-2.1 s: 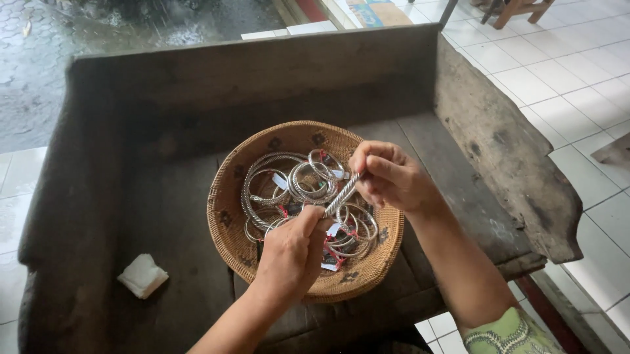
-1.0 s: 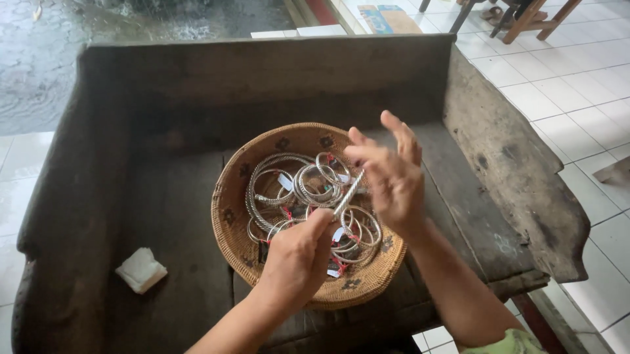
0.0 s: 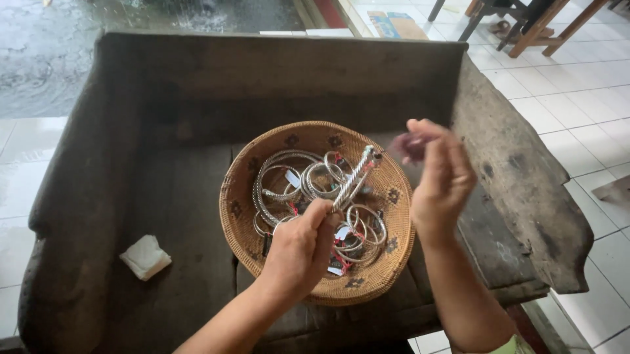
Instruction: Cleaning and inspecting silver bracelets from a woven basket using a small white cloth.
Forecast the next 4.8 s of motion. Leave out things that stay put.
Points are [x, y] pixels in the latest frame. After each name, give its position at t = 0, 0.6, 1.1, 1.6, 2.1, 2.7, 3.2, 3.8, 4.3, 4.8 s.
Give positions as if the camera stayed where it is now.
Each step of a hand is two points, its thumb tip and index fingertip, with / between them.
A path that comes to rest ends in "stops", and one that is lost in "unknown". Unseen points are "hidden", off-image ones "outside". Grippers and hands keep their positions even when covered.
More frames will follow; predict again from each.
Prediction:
large twisted silver open bangle: [352, 183] [342, 188] [347, 176] [346, 182] [356, 193] [359, 186] [339, 197] [347, 196] [355, 173] [354, 169]
small purple polishing cloth: [409, 147] [353, 162] [338, 184] [377, 147] [365, 172] [419, 150] [400, 150] [378, 149] [413, 130] [339, 183]
left hand: [334, 220]/[331, 229] [330, 217]/[329, 229] [328, 216]/[332, 220] [328, 215]/[331, 223] [337, 226]/[335, 233] [335, 220]/[342, 222] [329, 219]/[334, 222] [338, 219]/[343, 220] [329, 215]/[343, 211] [326, 219]/[335, 223]
right hand: [424, 144]/[411, 134] [366, 193]/[346, 174] [336, 199]/[349, 195] [386, 150]/[373, 137] [378, 174]/[371, 161] [410, 153]/[399, 129] [350, 186]/[332, 176] [364, 182]/[347, 162] [409, 143]/[395, 134] [351, 209]/[323, 189]

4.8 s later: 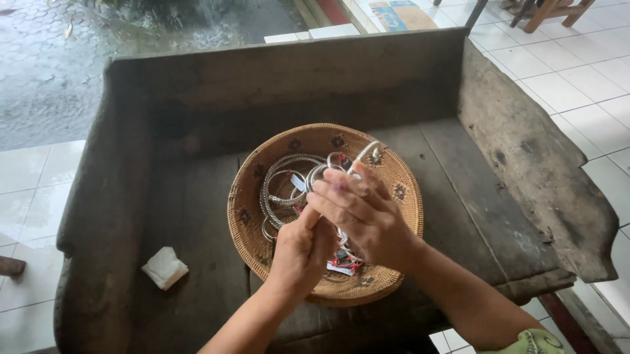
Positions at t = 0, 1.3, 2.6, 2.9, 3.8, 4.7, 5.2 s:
large twisted silver open bangle: [352, 169] [343, 190] [348, 185] [348, 184] [347, 189] [350, 186] [350, 183]
small purple polishing cloth: [338, 185] [374, 138] [340, 178] [375, 132] [376, 135] [378, 127] [363, 144]
right hand: [351, 210]/[323, 192] [365, 170]/[340, 162] [332, 197]/[307, 197] [373, 154]/[345, 153] [368, 164]/[344, 161] [370, 161]/[355, 166] [366, 163]/[357, 169]

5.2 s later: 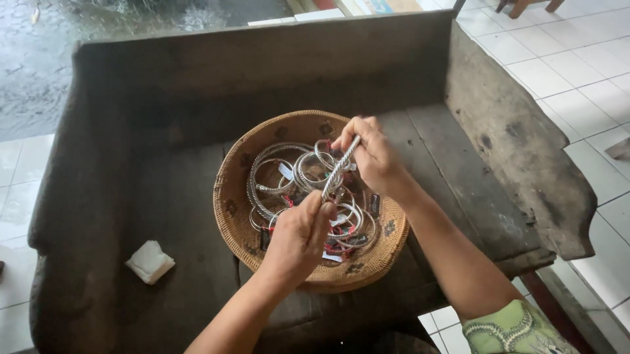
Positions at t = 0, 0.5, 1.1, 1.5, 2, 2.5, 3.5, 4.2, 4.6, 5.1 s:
large twisted silver open bangle: [339, 169] [337, 183] [336, 166] [326, 174] [334, 169] [326, 179] [329, 188] [329, 192] [342, 174] [334, 177]
small purple polishing cloth: [351, 129] [335, 148] [363, 139] [378, 126] [349, 141] hidden hidden hidden hidden hidden
left hand: [329, 209]/[333, 220] [329, 209]/[331, 220] [320, 204]/[332, 214] [317, 200]/[334, 204] [320, 201]/[333, 209] [318, 199]/[334, 201] [324, 205]/[331, 213] [325, 206]/[331, 217] stops
right hand: [355, 149]/[346, 155] [340, 170]/[321, 188] [370, 142]/[353, 127] [347, 155]/[321, 143] [364, 140]/[338, 138] [340, 160]/[322, 159] [340, 166]/[315, 162] [336, 168]/[322, 176] [352, 142]/[342, 149] [324, 181]/[312, 179]

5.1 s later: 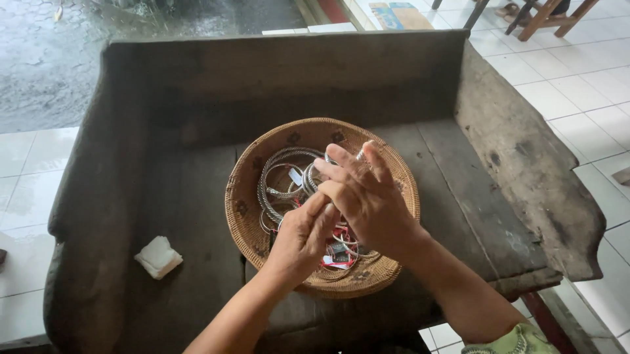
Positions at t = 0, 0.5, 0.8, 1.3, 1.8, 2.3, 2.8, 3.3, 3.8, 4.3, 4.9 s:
large twisted silver open bangle: [346, 182] [347, 176] [316, 134] [343, 172] [343, 176] [348, 202] [360, 180] [346, 209] [343, 179] [354, 199] [353, 192]
small purple polishing cloth: hidden hidden [377, 160] [396, 163] [389, 168] [390, 167] [392, 166] [386, 171] [381, 175] [403, 184] hidden
left hand: [336, 207]/[341, 223] [329, 216]/[333, 234] [283, 194]/[300, 206] [314, 214]/[333, 233] [319, 211]/[340, 231] [333, 226]/[346, 239] [332, 217]/[339, 239] [336, 223]/[334, 241] [318, 217]/[319, 239] [313, 209]/[330, 214] [331, 216]/[344, 220]
right hand: [337, 185]/[325, 183] [370, 151]/[359, 151] [383, 149]/[370, 153] [407, 129]/[392, 163] [394, 134]/[383, 165] [328, 210]/[341, 214] [405, 132]/[390, 167] [359, 193]/[356, 202] [374, 144]/[374, 176] [424, 142]/[408, 185] [381, 170]/[385, 188]

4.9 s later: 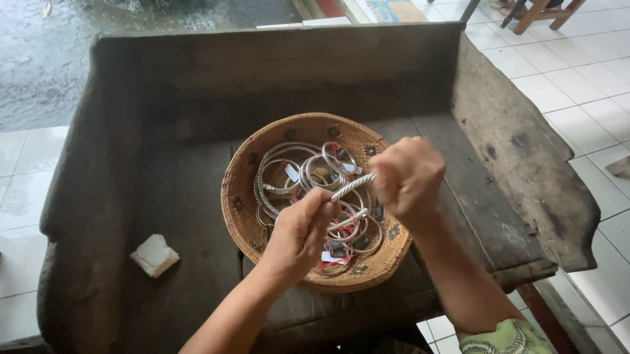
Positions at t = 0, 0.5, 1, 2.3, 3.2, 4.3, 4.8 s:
large twisted silver open bangle: [350, 187] [356, 181] [347, 199] [272, 195] [279, 199] [326, 217] [321, 216]
small purple polishing cloth: hidden hidden hidden [372, 154] [345, 150] [383, 137] [379, 146]
left hand: [328, 212]/[342, 215] [332, 208]/[335, 217] [309, 189]/[315, 165] [267, 181]/[241, 153] [277, 186]/[247, 159] [335, 214]/[325, 188] [326, 209]/[315, 180]
right hand: [378, 164]/[382, 183] [395, 133]/[382, 167] [445, 168]/[415, 193] [379, 151]/[374, 145] [356, 159]/[346, 131] [380, 136]/[373, 138] [373, 143]/[367, 157]

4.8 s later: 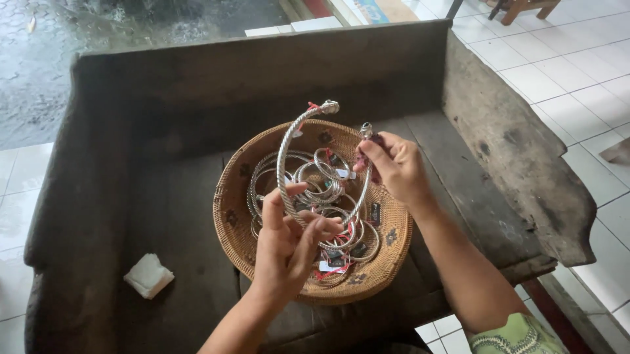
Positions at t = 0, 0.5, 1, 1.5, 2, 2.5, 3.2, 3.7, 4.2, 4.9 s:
large twisted silver open bangle: [315, 226] [312, 218] [337, 229] [348, 256] [336, 224] [331, 227] [320, 209] [321, 207] [318, 199] [323, 197]
small purple polishing cloth: [370, 150] [339, 170] [324, 186] [373, 140] [441, 152] [423, 184] [358, 161] [352, 164] [354, 168] [389, 158]
left hand: [319, 221]/[306, 191] [322, 224]/[303, 208] [355, 252]/[357, 250] [377, 287]/[376, 263] [339, 246]/[347, 199] [339, 228]/[358, 229] [319, 221]/[337, 220] [325, 222]/[339, 213] [315, 215]/[332, 228] [317, 213]/[334, 226]
right hand: [364, 147]/[359, 162] [347, 158]/[331, 169] [329, 183]/[322, 188] [376, 149]/[364, 147] [439, 154]/[434, 147] [418, 192]/[432, 188] [365, 170]/[343, 174] [352, 172]/[329, 177] [353, 172]/[329, 180] [383, 164]/[371, 155]

